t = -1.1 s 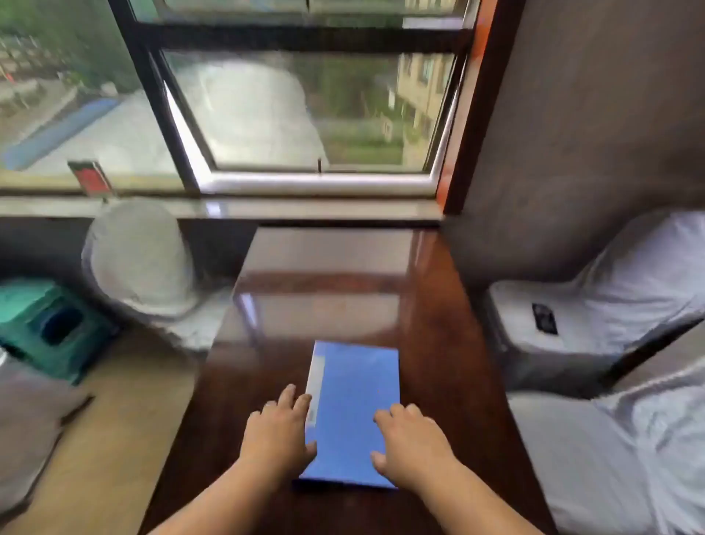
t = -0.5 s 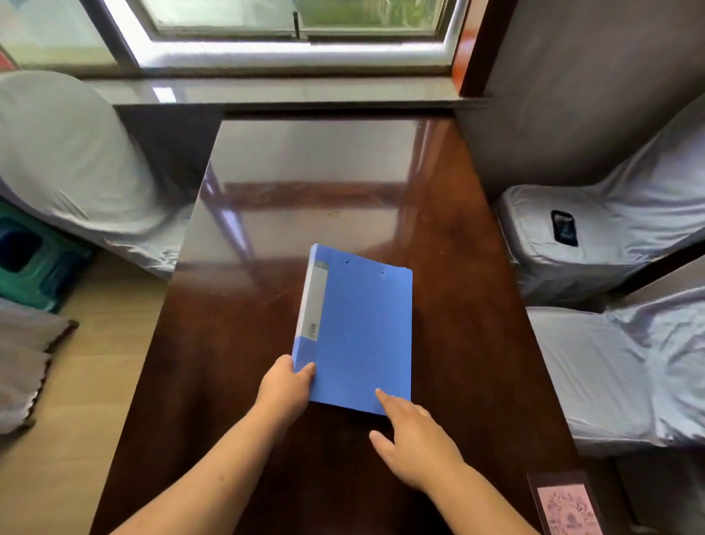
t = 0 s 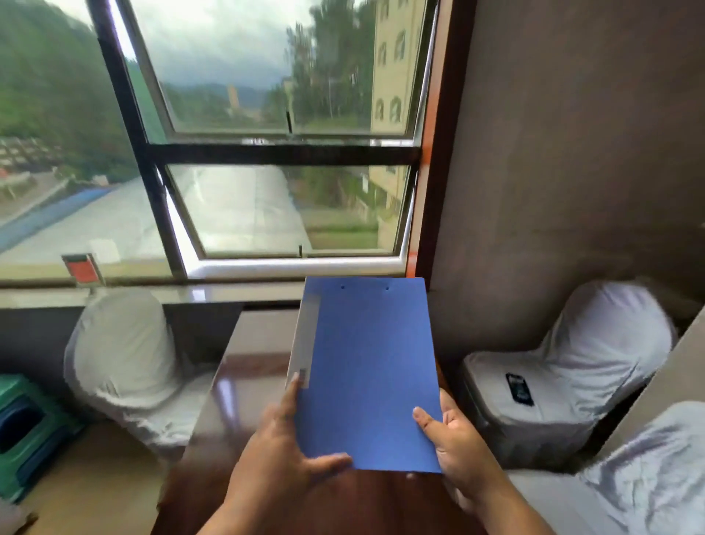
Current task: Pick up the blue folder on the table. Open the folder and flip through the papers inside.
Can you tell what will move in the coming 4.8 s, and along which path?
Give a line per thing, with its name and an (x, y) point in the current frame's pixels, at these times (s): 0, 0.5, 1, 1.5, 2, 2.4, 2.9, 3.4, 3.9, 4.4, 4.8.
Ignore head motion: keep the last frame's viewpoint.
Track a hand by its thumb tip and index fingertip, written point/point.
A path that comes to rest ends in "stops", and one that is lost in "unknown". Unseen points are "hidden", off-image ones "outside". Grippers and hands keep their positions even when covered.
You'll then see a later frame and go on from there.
blue folder with clipped menu pages: (365, 373) (392, 352) (319, 314) (321, 314) (338, 304) (336, 295) (315, 299) (339, 284) (314, 284) (343, 275) (338, 267)
left hand: (350, 466)/(296, 373) (354, 437)/(289, 340) (253, 368)/(278, 429) (406, 406)/(372, 345) (293, 312)/(300, 330) (207, 322)/(220, 343) (400, 379)/(378, 362) (232, 316)/(250, 334) (419, 384)/(391, 337) (211, 318)/(244, 332) (256, 343)/(264, 372)
right hand: (415, 414)/(409, 390) (522, 365)/(493, 327) (464, 377)/(464, 364) (431, 380)/(424, 357) (464, 361)/(444, 348) (482, 355)/(463, 339) (444, 357)/(426, 342) (489, 351)/(465, 333) (451, 354)/(425, 335) (490, 339)/(464, 322) (494, 331)/(465, 312)

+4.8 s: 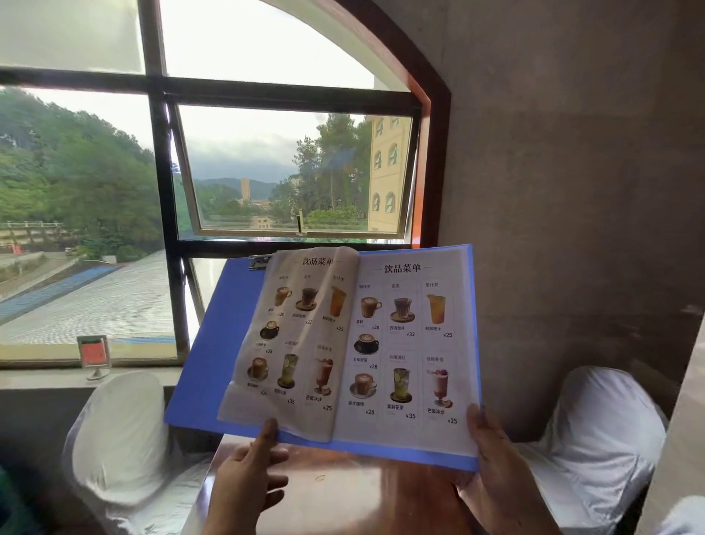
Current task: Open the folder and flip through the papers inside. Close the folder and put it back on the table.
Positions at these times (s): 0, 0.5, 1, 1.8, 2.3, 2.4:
blue folder with clipped menu pages: (342, 353) (372, 361) (359, 358) outside outside outside
left hand: (274, 418)/(278, 447) (326, 426)/(297, 383) (301, 408)/(286, 394) outside outside outside
right hand: (466, 408)/(443, 393) (435, 391)/(409, 381) (422, 410)/(416, 388) outside outside outside

